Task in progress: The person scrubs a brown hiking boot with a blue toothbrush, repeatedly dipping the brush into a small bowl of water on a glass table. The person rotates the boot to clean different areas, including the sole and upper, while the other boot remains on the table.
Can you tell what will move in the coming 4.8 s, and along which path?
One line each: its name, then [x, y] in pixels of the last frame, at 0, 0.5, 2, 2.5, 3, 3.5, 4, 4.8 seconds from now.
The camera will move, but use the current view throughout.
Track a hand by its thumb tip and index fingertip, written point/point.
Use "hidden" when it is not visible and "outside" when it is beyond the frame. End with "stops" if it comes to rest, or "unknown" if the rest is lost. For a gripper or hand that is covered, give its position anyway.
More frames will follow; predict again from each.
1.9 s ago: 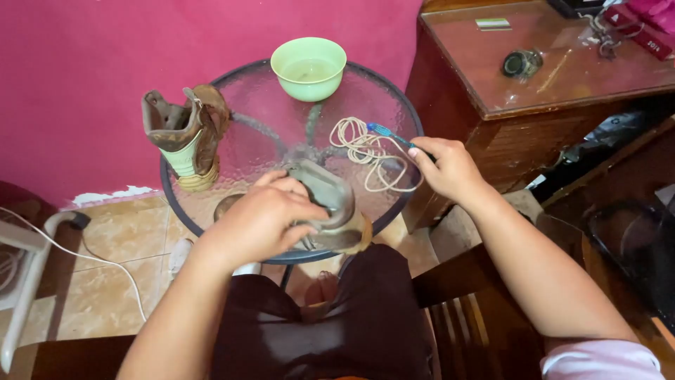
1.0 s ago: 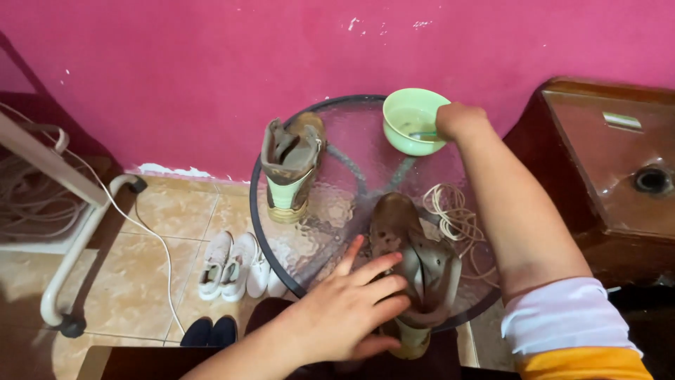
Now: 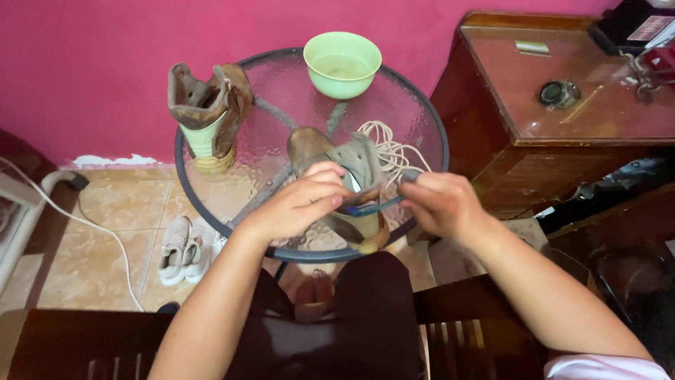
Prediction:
brown hiking boot: [343, 188] [350, 185] [347, 178] [344, 178] [344, 192] [346, 189] [342, 190] [325, 196]
blue toothbrush: [380, 206] [389, 194] [392, 184] [392, 186] [380, 204] [379, 194] [372, 204] [400, 163]
left hand: [344, 198]/[354, 201] [346, 191]/[347, 202] [334, 173]/[370, 183] [330, 169]/[360, 190] [342, 175]/[326, 205] [352, 178]/[323, 204] [342, 179]/[309, 205] [324, 208]/[315, 206]
right hand: [402, 203]/[401, 195] [414, 190]/[412, 179] [415, 187]/[416, 175] [414, 183]/[415, 173] [399, 200]/[396, 193] [395, 194]/[393, 182] [391, 199]/[394, 196] [414, 167]/[410, 161]

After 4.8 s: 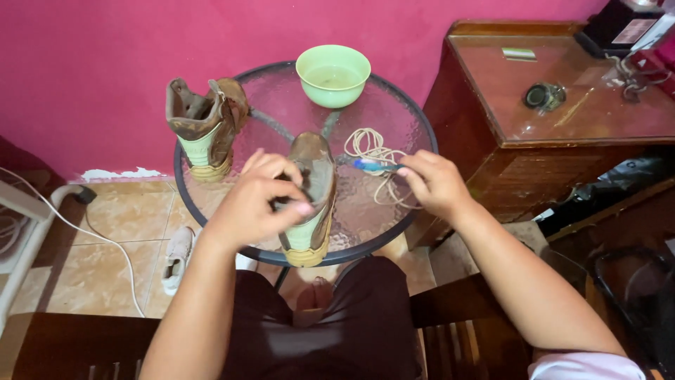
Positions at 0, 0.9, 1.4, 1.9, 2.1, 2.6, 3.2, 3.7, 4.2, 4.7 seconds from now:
blue toothbrush: [386, 167] [335, 211] [337, 207] [344, 214] [348, 205] [346, 203] [346, 210] [340, 215] [339, 209] [348, 184]
left hand: [309, 209]/[302, 208] [308, 217]/[306, 222] [299, 208]/[297, 215] [293, 208]/[293, 217] [294, 208]/[293, 217] [296, 207]/[295, 216] [294, 207]/[292, 212] [279, 201]/[279, 211] [257, 198]/[258, 209] [263, 199]/[265, 210]
right hand: [400, 170]/[396, 164] [356, 220]/[350, 218] [351, 219]/[347, 216] [360, 216]/[359, 209] [360, 210]/[362, 207] [365, 206]/[360, 198] [362, 216]/[366, 212] [364, 212]/[367, 225] [358, 230]/[361, 223] [357, 202]/[362, 209]

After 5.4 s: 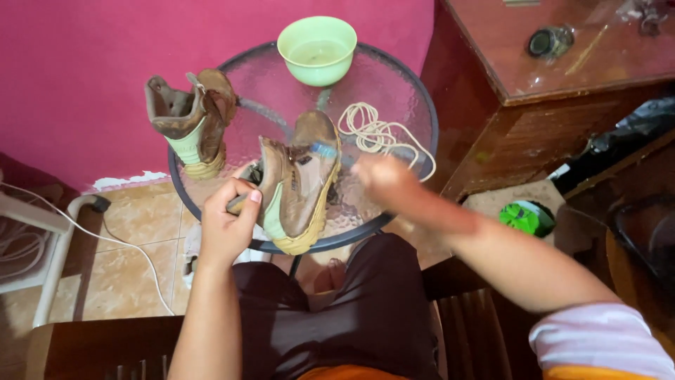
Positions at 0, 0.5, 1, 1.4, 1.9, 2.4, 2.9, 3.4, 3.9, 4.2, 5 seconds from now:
brown hiking boot: [297, 184] [290, 183] [291, 183] [293, 179] [284, 198] [286, 197] [283, 197] [265, 194] [261, 187] [258, 183] [256, 182]
blue toothbrush: [344, 158] [344, 176] [322, 223] [328, 214] [361, 158] [362, 179] [354, 188] [351, 193] [342, 186] [346, 175] [354, 150]
left hand: [256, 191]/[257, 202] [243, 191]/[245, 206] [253, 186]/[225, 169] [284, 194]/[230, 189] [265, 210]/[217, 172] [274, 215]/[223, 180] [267, 229]/[236, 199] [248, 214]/[223, 185] [246, 206]/[223, 182] [247, 202]/[224, 182] [247, 200]/[224, 182]
right hand: [356, 181]/[366, 189] [358, 191]/[359, 186] [344, 226]/[346, 223] [348, 217]/[351, 214] [373, 170]/[381, 166] [377, 185]/[386, 190] [379, 204]/[378, 197] [371, 203]/[370, 194] [355, 200]/[359, 195] [363, 189]/[363, 189] [367, 161]/[371, 161]

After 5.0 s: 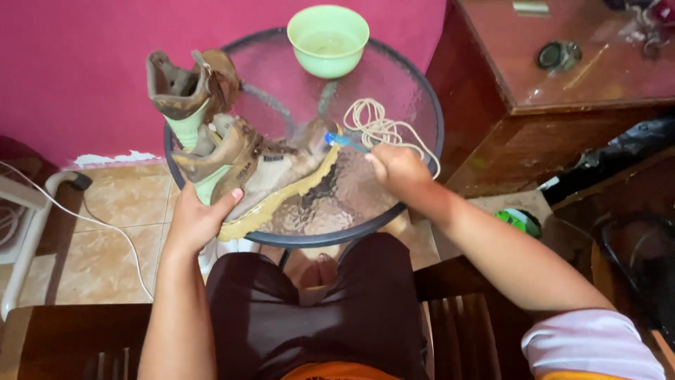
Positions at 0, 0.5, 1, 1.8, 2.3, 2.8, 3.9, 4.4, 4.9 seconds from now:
brown hiking boot: [256, 173] [255, 173] [257, 173] [262, 185] [269, 194] [246, 200] [231, 208] stops
blue toothbrush: [356, 147] [357, 148] [357, 148] [373, 152] [375, 145] [367, 150] [335, 175] [328, 193] [334, 190]
left hand: [247, 191]/[223, 171] [249, 188]/[223, 172] [251, 190]/[221, 171] [243, 208]/[217, 179] [240, 223]/[206, 180] [207, 241]/[174, 208] [206, 248]/[188, 223] [209, 248]/[189, 222] [211, 249]/[192, 225]
right hand: [368, 159]/[372, 159] [366, 163]/[372, 166] [366, 162]/[372, 165] [386, 164]/[391, 164] [390, 158]/[386, 154] [381, 164]/[382, 175] [352, 193]/[358, 202] [350, 208]/[351, 205] [349, 208]/[357, 210]

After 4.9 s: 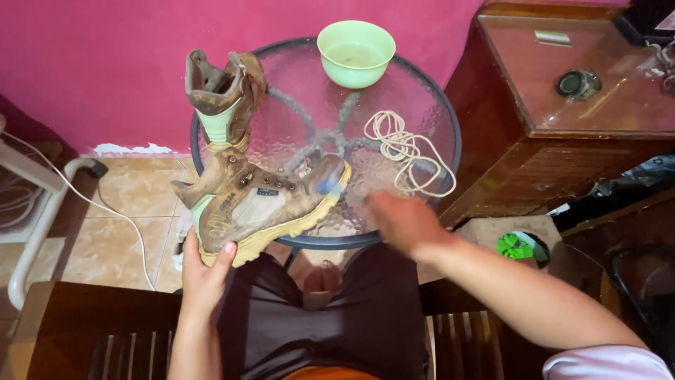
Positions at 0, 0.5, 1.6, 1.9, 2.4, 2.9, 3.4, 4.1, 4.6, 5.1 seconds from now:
brown hiking boot: [255, 205] [263, 204] [294, 209] [307, 207] [311, 212] [312, 216] [315, 214] [299, 210] [293, 208] [290, 206]
blue toothbrush: [352, 195] [365, 180] [354, 194] [388, 178] [377, 174] [407, 145] [360, 193] [356, 191] [357, 191] [361, 187]
left hand: [231, 241]/[213, 217] [242, 245]/[216, 217] [279, 265]/[231, 229] [282, 270]/[241, 238] [287, 267]/[250, 241] [288, 275]/[250, 249] [292, 267]/[260, 242] [295, 266]/[249, 237] [293, 264]/[243, 235] [291, 263]/[237, 232]
right hand: [366, 214]/[373, 217] [384, 188]/[381, 205] [381, 214]/[375, 211] [405, 194]/[400, 199] [398, 175]/[403, 207] [422, 164]/[434, 171] [387, 214]/[380, 210] [375, 206]/[383, 217] [381, 210]/[382, 211] [383, 197]/[388, 207]

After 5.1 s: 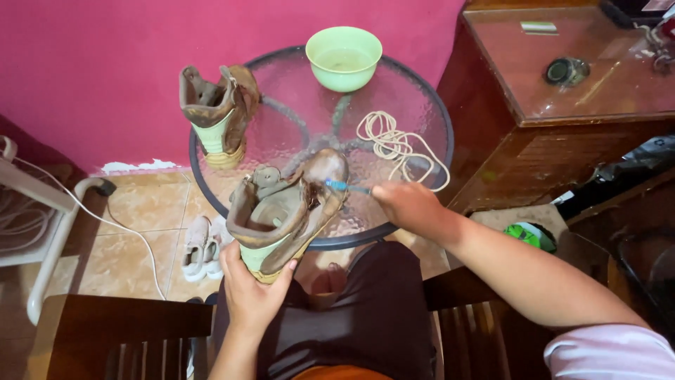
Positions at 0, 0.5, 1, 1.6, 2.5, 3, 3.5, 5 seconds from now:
brown hiking boot: [288, 211] [279, 211] [276, 206] [272, 206] [266, 196] [265, 195] [267, 194] [326, 180]
blue toothbrush: [358, 189] [367, 182] [365, 192] [368, 185] [367, 195] [373, 181] [370, 184] [407, 137]
left hand: [292, 266]/[239, 238] [267, 257]/[229, 221] [262, 250]/[226, 209] [256, 246]/[221, 203] [246, 235]/[222, 200] [244, 234]/[220, 194] [245, 232]/[221, 192] [280, 197]/[282, 151]
right hand: [379, 197]/[385, 207] [384, 190]/[395, 194] [387, 202]/[384, 196] [391, 198]/[387, 193] [389, 202]/[394, 203] [393, 192]/[397, 185] [393, 192]/[393, 187] [419, 152]/[420, 146]

